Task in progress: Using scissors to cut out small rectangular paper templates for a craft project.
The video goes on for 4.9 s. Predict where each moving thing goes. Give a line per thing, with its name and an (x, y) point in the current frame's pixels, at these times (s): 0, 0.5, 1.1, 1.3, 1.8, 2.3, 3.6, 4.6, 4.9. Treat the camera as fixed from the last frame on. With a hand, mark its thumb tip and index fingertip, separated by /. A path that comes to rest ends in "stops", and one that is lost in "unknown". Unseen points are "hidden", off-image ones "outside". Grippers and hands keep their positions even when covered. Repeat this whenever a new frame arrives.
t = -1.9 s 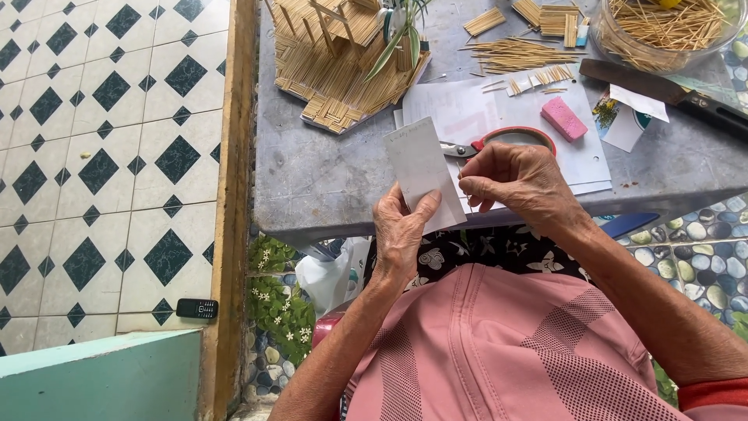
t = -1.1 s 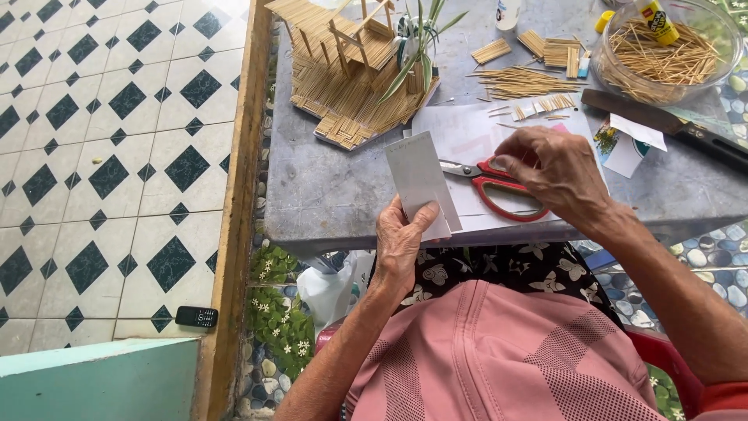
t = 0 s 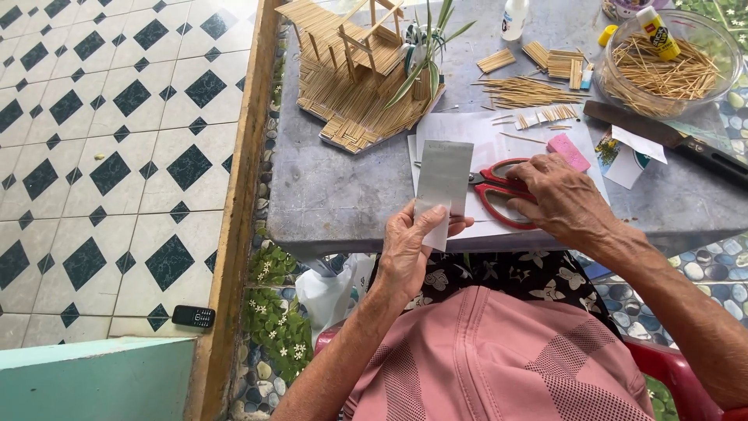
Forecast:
white rectangular paper card: (443, 192) (423, 181) (435, 182) (435, 184) (442, 187) (443, 188) (448, 190) (424, 181) (422, 184)
red-handled scissors: (487, 180) (550, 211) (535, 217) (533, 218) (536, 223) (535, 224) (540, 226) (515, 189) (551, 205)
left hand: (444, 206)/(444, 200) (427, 196)/(425, 185) (430, 200)/(430, 193) (432, 201)/(431, 200) (437, 205)/(436, 204) (439, 206)/(438, 201) (443, 206)/(443, 199) (435, 199)/(425, 188) (436, 201)/(429, 191)
right hand: (511, 203)/(508, 175) (560, 249)/(564, 206) (547, 249)/(549, 214) (547, 251)/(547, 215) (547, 256)/(549, 221) (547, 257)/(547, 223) (548, 253)/(550, 230) (516, 210)/(522, 185) (553, 234)/(550, 204)

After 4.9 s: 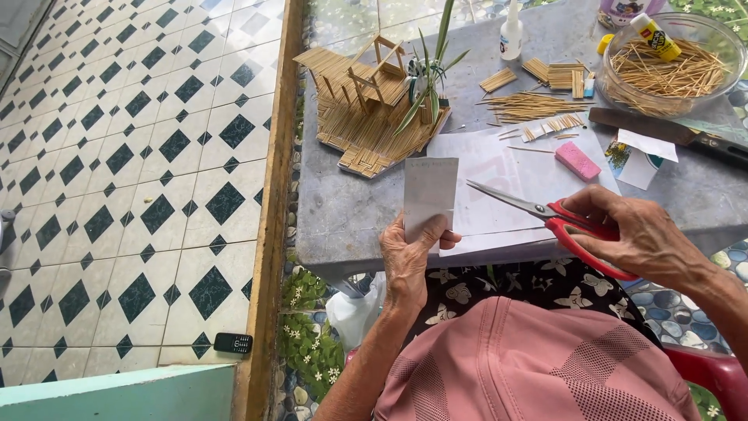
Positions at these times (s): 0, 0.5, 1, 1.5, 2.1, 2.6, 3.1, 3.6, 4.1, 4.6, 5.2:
white rectangular paper card: (430, 203) (446, 209) (462, 214) (463, 214) (469, 216) (467, 220) (421, 202) (418, 200) (488, 181) (495, 189) (481, 193)
red-handled scissors: (553, 214) (541, 233) (528, 235) (526, 238) (526, 239) (527, 238) (530, 227) (498, 195) (614, 248) stops
left hand: (444, 218)/(438, 210) (458, 228)/(454, 224) (469, 235)/(466, 230) (469, 237)/(465, 232) (475, 238)/(470, 234) (474, 244)/(471, 243) (438, 219)/(439, 216) (432, 213)/(426, 204) (501, 204)/(502, 202) (513, 205)/(493, 213) (497, 196)/(484, 192)
right hand: (565, 241)/(560, 213) (554, 262)/(549, 229) (534, 266)/(532, 241) (534, 274)/(535, 247) (529, 279)/(533, 246) (531, 276)/(535, 247) (539, 278)/(532, 231) (508, 211)/(508, 187) (506, 205)/(515, 199) (527, 206)/(533, 204) (539, 201)/(520, 200)

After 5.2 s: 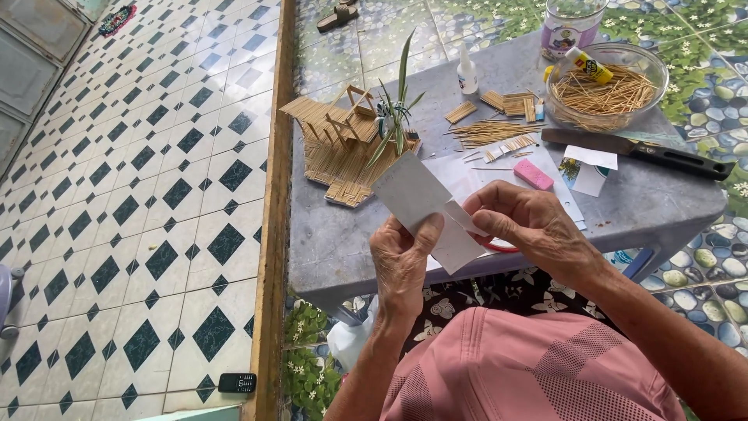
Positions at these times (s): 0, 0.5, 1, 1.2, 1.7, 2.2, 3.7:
white rectangular paper card: (430, 212) (427, 219) (446, 224) (459, 236) (458, 193) (420, 178) (431, 197)
red-handled scissors: (497, 243) (497, 243) (497, 243) (497, 243) (497, 243) (457, 224) (456, 261)
left hand: (442, 213)/(436, 211) (436, 219)/(431, 203) (459, 227)/(453, 209) (471, 241)/(464, 225) (442, 212)/(451, 211) (408, 208)/(422, 218) (411, 225)/(413, 230)
right hand: (474, 214)/(463, 215) (463, 231)/(459, 224) (478, 218)/(471, 219) (472, 221)/(472, 221) (479, 205)/(475, 193) (490, 239)/(493, 212) (499, 286)/(481, 243)

